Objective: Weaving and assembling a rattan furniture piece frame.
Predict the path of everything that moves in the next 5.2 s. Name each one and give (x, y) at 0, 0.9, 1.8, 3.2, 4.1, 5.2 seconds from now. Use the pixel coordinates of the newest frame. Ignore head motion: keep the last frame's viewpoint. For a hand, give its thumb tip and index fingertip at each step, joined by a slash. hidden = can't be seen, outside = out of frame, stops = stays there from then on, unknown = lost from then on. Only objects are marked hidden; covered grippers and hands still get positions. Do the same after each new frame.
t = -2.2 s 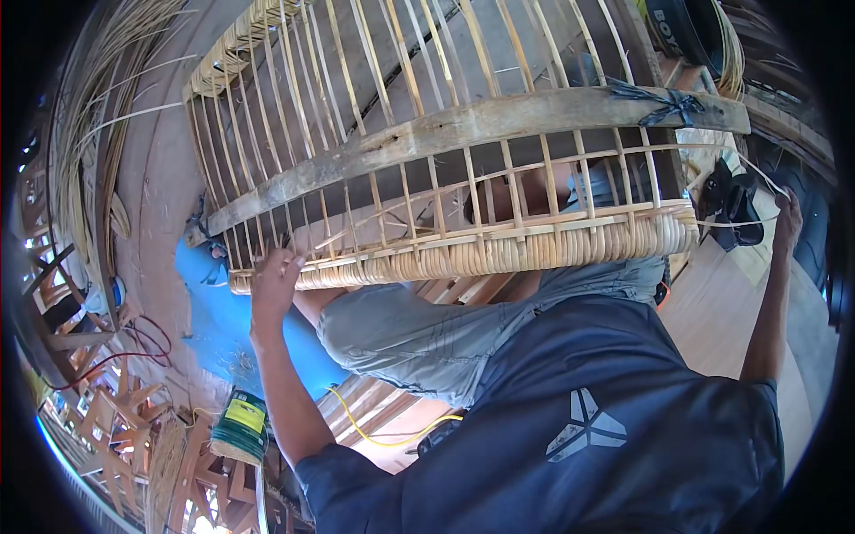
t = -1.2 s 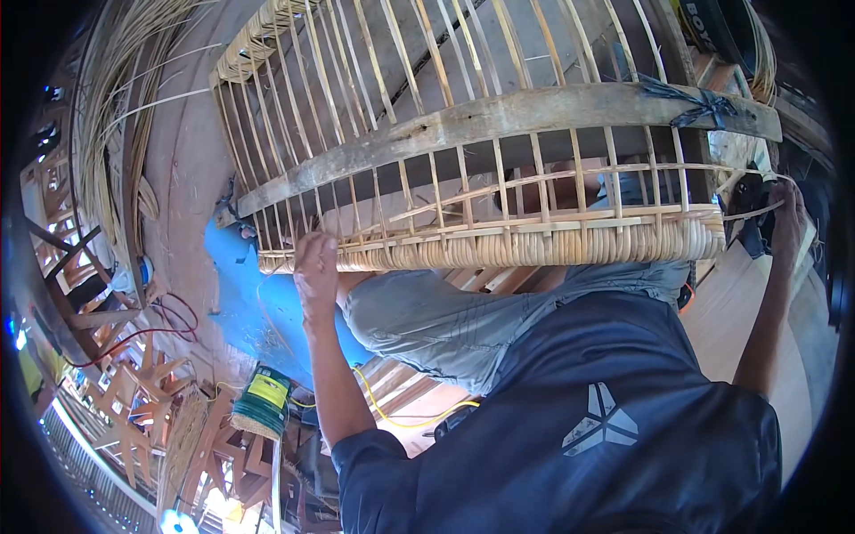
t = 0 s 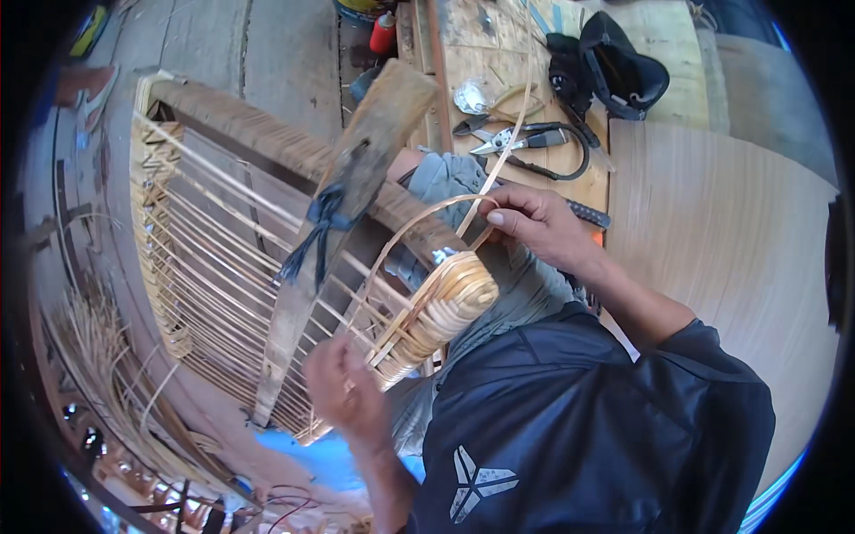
rattan furniture frame with wooden brace: (294, 267) (259, 273) (265, 265) (320, 271) (329, 241) (337, 229)
thin rattan strip: (407, 227) (382, 275) (398, 287) (384, 276) (407, 237) (450, 222)
left hand: (353, 351)/(342, 338) (430, 293)/(400, 291) (360, 286)/(403, 306) (312, 412)/(306, 410) (297, 409)/(297, 410) (295, 421)/(296, 419)
right hand: (491, 218)/(480, 216) (442, 277)/(431, 265) (467, 257)/(453, 245) (495, 270)/(473, 185) (475, 290)/(459, 200) (495, 284)/(456, 204)

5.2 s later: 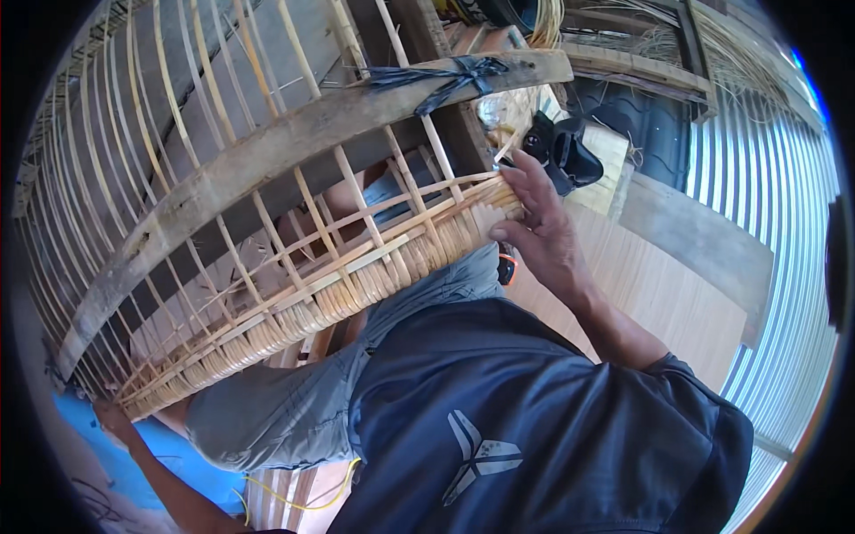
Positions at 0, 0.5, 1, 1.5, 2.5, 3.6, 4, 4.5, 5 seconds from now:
rattan furniture frame with wooden brace: (247, 167) (271, 155) (279, 146) (293, 142) (187, 210) (191, 213) (203, 195) (190, 211) (169, 223)
thin rattan strip: (334, 227) (357, 216) (438, 196) (388, 222) (244, 276) (273, 293) (235, 316) (291, 279) (254, 301)
left hand: (100, 399)/(101, 398) (97, 312)/(78, 301) (438, 270)/(426, 181) (374, 287)/(330, 245) (130, 359)/(126, 360) (174, 343)/(143, 330) (380, 299)/(335, 230) (325, 334)/(272, 288) (286, 347)/(229, 316)
right hand: (496, 235)/(516, 152) (482, 231)/(504, 158) (471, 234)/(464, 169) (492, 225)/(518, 147) (350, 308)/(301, 245) (400, 283)/(367, 196) (404, 282)/(380, 210) (380, 296)/(345, 230) (297, 294)/(282, 272)

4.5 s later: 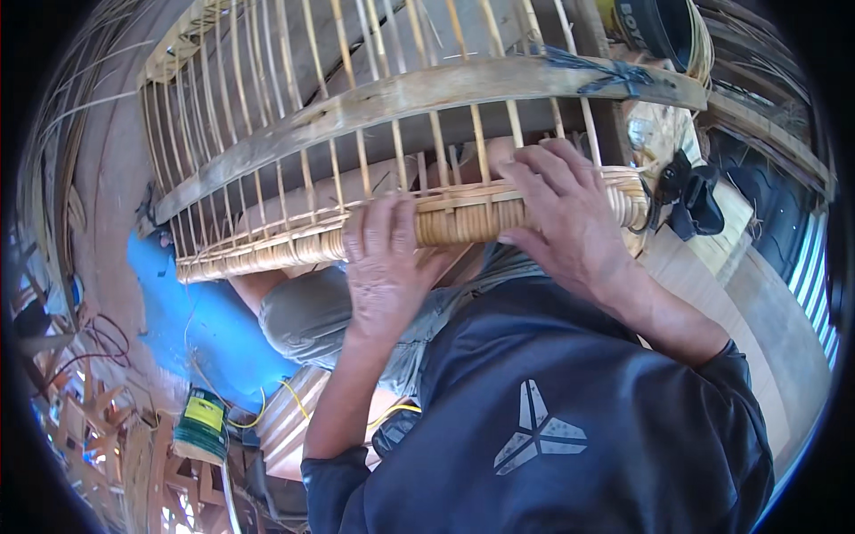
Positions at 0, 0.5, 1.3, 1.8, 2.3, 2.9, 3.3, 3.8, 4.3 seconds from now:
rattan furniture frame with wooden brace: (374, 107) (346, 112) (319, 127) (296, 136) (272, 145) (285, 133) (385, 107) (522, 64) (555, 57)
thin rattan strip: (441, 194) (396, 203) (355, 209) (309, 215) (261, 231) (258, 229) hidden hidden hidden
thin rattan strip: (659, 165) (659, 165) (659, 165) (659, 165) (659, 165) (659, 165) (659, 165) (659, 165) (675, 175)
left hand: (444, 260)/(420, 195) (402, 259)/(368, 206) (379, 270)/(340, 234) (341, 261)/(304, 232) (314, 260)/(270, 244) (227, 233)/(217, 234) (220, 253)/(206, 249) (587, 233)/(577, 165) (583, 248)/(577, 162)
right hand: (511, 237)/(506, 166) (439, 211)/(434, 187) (423, 215)/(414, 182) (353, 222)/(339, 196) (296, 236)/(284, 211) (293, 226)/(294, 217) (281, 276)/(262, 245) (667, 184)/(645, 194) (656, 178)/(638, 169)

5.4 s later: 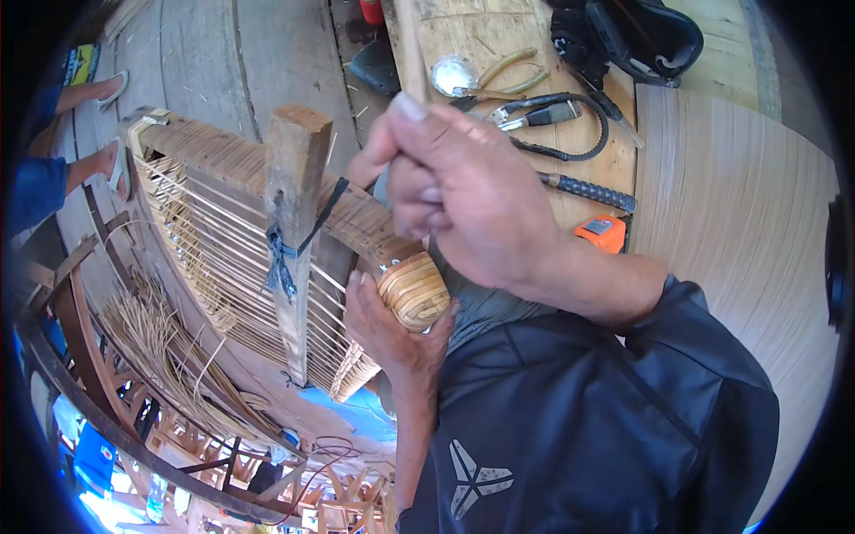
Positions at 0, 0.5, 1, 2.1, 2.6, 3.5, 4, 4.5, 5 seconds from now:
rattan furniture frame with wooden brace: (274, 260) (294, 267) hidden (291, 248) (297, 251) (291, 252) (278, 252) stops
thin rattan strip: (414, 80) (468, 135) (488, 91) stops
small wooden glue brush: (488, 95) (488, 95) (498, 88) (420, 244) (415, 244) (382, 255) (443, 227) (506, 151) (559, 89)
left hand: (453, 300)/(364, 278) (380, 354)/(433, 305) unknown
right hand: (411, 99)/(378, 165) (443, 173)/(421, 167) (507, 104)/(500, 85) (450, 244)/(433, 233) (447, 237)/(425, 227) (422, 243)/(402, 238) (472, 212)/(464, 203) (436, 234)/(432, 227) (564, 106)/(553, 99)

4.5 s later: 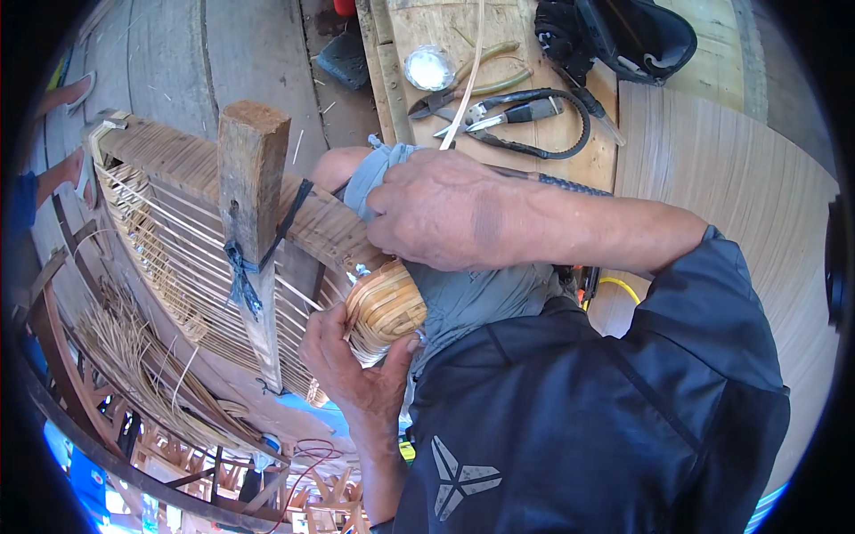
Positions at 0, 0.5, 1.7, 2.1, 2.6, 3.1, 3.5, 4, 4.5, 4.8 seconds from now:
rattan furniture frame with wooden brace: (240, 260) (245, 258) (265, 291) stops
thin rattan strip: (469, 87) (469, 87) (595, 135) (214, 111) (265, 128) (314, 284) (312, 317) (333, 338) (337, 302) (331, 328)
small wooden glue brush: (481, 153) (539, 83) (402, 49) (402, 49) (402, 49) hidden hidden hidden hidden hidden
left hand: (418, 337)/(338, 307) (413, 338)/(340, 309) (253, 409)/(226, 393) (168, 463)/(107, 448) (281, 389)/(292, 393) (282, 355)/(276, 347) (305, 351)/(297, 340) (339, 387)/(336, 372) (333, 375)/(336, 365) (333, 359)/(333, 348)
right hand: (408, 244)/(403, 236) (544, 103)/(533, 94) (710, 7)/outside (194, 464)/(154, 434) (319, 65)/(285, 47) (353, 198)/(324, 186) (356, 281)/(313, 265) (367, 314)/(360, 300) (374, 269)/(358, 254) (351, 314)/(324, 314)

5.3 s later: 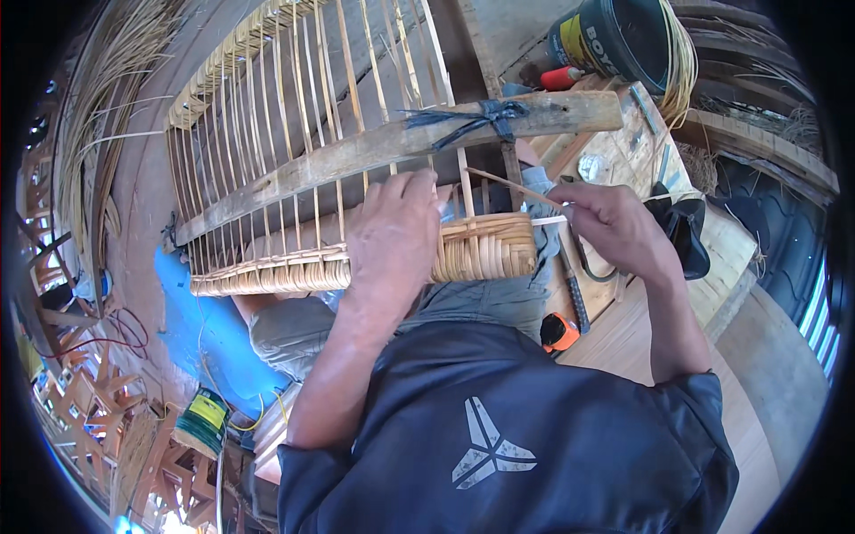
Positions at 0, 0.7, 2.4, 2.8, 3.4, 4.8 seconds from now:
thin rattan strip: (518, 187) (495, 203) (420, 207) (336, 225) (351, 210) (354, 203)
left hand: (434, 199)/(432, 173) (445, 232)/(411, 186) (344, 212)/(340, 212) (212, 265)/(209, 258) (310, 228)/(308, 217) (203, 253)/(201, 263)
right hand: (576, 212)/(558, 195) (556, 206)/(550, 196) (509, 194)/(515, 187) (328, 229)/(323, 202) (360, 211)/(377, 209) (316, 197)/(309, 167)

